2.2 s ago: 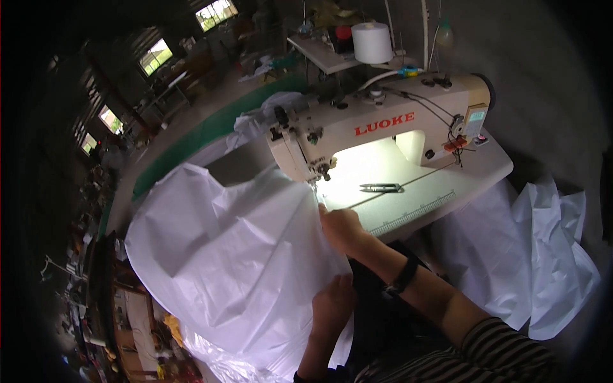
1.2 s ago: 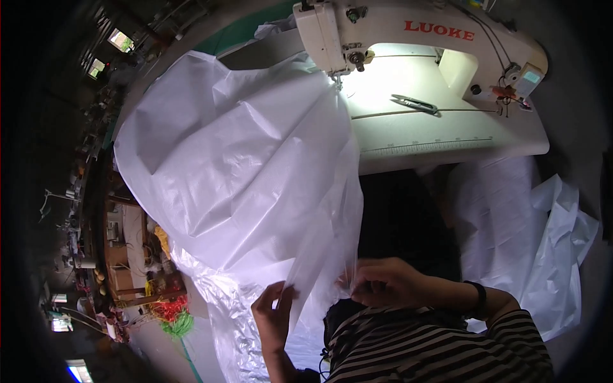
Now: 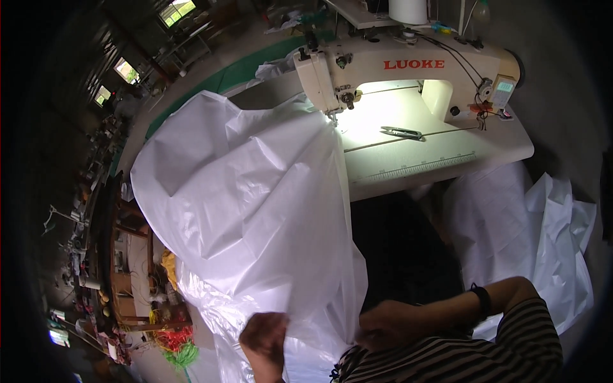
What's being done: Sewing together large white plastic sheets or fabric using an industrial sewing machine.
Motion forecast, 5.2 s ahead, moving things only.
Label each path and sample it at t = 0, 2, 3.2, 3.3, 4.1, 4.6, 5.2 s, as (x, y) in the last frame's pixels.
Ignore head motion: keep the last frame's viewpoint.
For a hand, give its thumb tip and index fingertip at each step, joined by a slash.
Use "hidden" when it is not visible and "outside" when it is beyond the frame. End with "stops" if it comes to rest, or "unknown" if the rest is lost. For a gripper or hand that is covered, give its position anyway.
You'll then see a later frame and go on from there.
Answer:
large white plastic sheet with clear liner: (257, 220) (250, 185) (264, 199) stops
left hand: (281, 318)/(282, 316) (349, 217)/(350, 211) (299, 273)/(297, 264) (307, 278)/(303, 268) (336, 295)/(332, 292) (332, 299)/(327, 296) (357, 302)/(358, 296)
right hand: (362, 348)/(359, 343) (351, 169)/(352, 155) (361, 249)/(358, 240) (364, 237)/(360, 231) (363, 304)/(364, 295) (369, 309)/(381, 296) (361, 334)/(364, 322)

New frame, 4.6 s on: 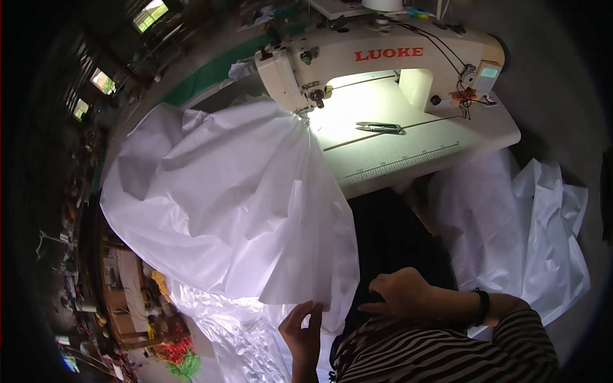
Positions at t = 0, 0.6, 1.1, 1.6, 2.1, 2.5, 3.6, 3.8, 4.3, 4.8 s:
large white plastic sheet with clear liner: (241, 215) (240, 213) (231, 207) (226, 198) (232, 197) (236, 205) (226, 188) (225, 183) (210, 203) (210, 220)
left hand: (322, 307)/(316, 304) (347, 311)/(348, 304) (360, 307)/(361, 301) (357, 265)/(357, 262) (347, 246)/(349, 243) (315, 270)/(298, 263) (230, 200)/(217, 191) (232, 190)/(218, 178) (257, 192)/(241, 179) (260, 192)/(243, 182)
right hand: (360, 315)/(372, 299) (353, 341)/(356, 330) (341, 214)/(337, 207) (332, 185)/(326, 159) (342, 188)/(338, 165) (361, 217)/(357, 191) (327, 166)/(321, 144) (326, 161)/(321, 141) (333, 153)/(333, 143) (336, 157)/(332, 136)

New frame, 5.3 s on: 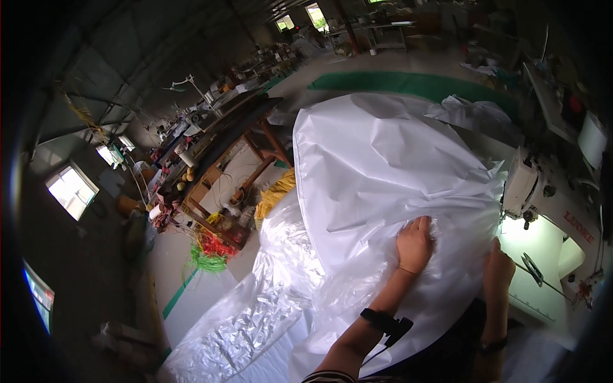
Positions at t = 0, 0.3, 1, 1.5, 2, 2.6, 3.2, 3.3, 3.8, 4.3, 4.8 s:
large white plastic sheet with clear liner: (369, 220) (369, 220) (368, 222) (387, 213) (412, 211) (409, 210) (410, 208) (409, 208) (411, 216) (409, 222) (392, 197)
left hand: (429, 237)/(427, 218) (428, 236)/(426, 218) (429, 237)/(427, 218) (425, 241)/(421, 221) (472, 257)/(488, 251) (474, 249)/(489, 245) (482, 247)/(492, 243) (481, 248)/(491, 243) (459, 266)/(475, 261) (360, 260)/(374, 256) (304, 169)/(294, 153)
right hand: (491, 257)/(499, 239) (490, 255)/(498, 238) (491, 258)/(499, 238) (485, 257)/(491, 246) (477, 273)/(487, 258) (513, 241)/(512, 246) (523, 222)/(521, 226) (523, 222)/(521, 226) (504, 272)/(504, 282) (445, 284)/(441, 274) (409, 281)/(396, 281)

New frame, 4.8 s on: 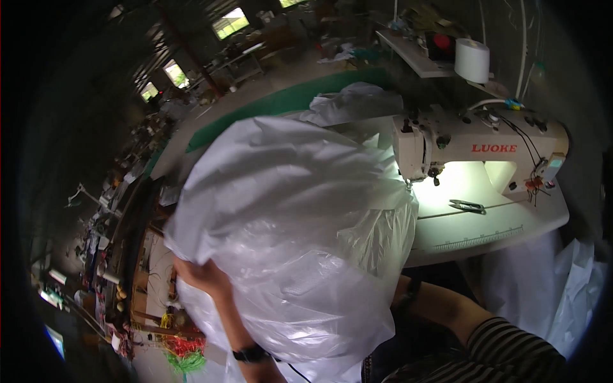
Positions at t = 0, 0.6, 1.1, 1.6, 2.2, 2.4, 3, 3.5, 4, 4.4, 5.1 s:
large white plastic sheet with clear liner: (292, 235) (310, 226) (312, 243) (319, 250) (319, 249) (320, 250) (328, 251) (327, 250) (331, 247) (326, 236) (308, 230)
left hand: (203, 253)/(187, 244) (215, 244)/(210, 232) (329, 321)/(325, 304) (228, 333)/(224, 325) (367, 375)/outside outside (315, 321)/(313, 306) (380, 319)/(377, 309) (423, 345)/(425, 342) (366, 283)/(361, 263) (346, 213)/(339, 195)
right hand: (356, 292)/(346, 297) (392, 324)/(392, 296) (394, 334)/(387, 334) (417, 351)/(411, 352) (411, 338)/(404, 336) (408, 335)/(401, 333) (424, 330)/(418, 324) (427, 329)/(421, 323) (427, 304)/(430, 284) (426, 311)/(425, 284) (412, 261)/(412, 241)

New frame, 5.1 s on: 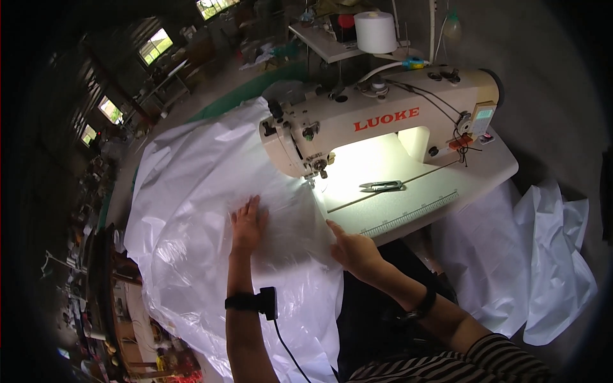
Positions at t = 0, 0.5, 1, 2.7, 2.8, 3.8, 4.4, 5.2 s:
large white plastic sheet with clear liner: (230, 239) (240, 240) (261, 245) (250, 239) (246, 240) (260, 230) (248, 236) (237, 232)
left hand: (267, 214)/(257, 197) (252, 254)/(239, 240) (232, 257)/(229, 244) (306, 342)/(312, 340) (296, 343)/(301, 339) (230, 354)/(236, 345) (253, 324)/(256, 309) (329, 365)/(338, 349)
right hand: (339, 250)/(335, 229) (318, 315)/(317, 304) (397, 314)/(390, 313) (367, 299)/(358, 273) (360, 288)/(351, 260) (373, 284)/(371, 278) (368, 298)/(362, 273) (344, 251)/(339, 231)

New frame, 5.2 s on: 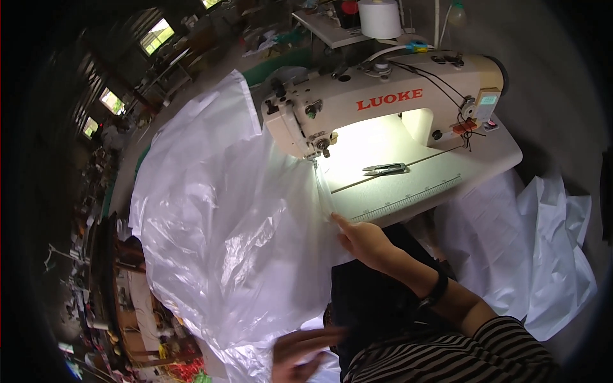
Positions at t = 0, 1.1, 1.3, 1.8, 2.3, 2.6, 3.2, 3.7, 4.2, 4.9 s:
large white plastic sheet with clear liner: (235, 220) (232, 228) (231, 229) (230, 226) (219, 222) (215, 216) (216, 212) (218, 208) (215, 208) (213, 175)
left hand: (329, 355)/(338, 337) (322, 242)/(321, 237) (353, 249)/(352, 248) (327, 265)/(331, 252) (287, 225)/(295, 212) (287, 219)/(293, 196) (322, 216)/(321, 202) (320, 207)/(317, 194) (309, 198)/(307, 192) (320, 210)/(321, 208)
right hand: (343, 237)/(338, 217) (356, 246)/(353, 227) (358, 230)/(359, 211) (363, 237)/(356, 218) (333, 207)/(332, 196) (332, 198)/(328, 187) (341, 201)/(329, 194) (329, 195)/(328, 193) (327, 195)/(329, 194) (328, 204)/(324, 195)

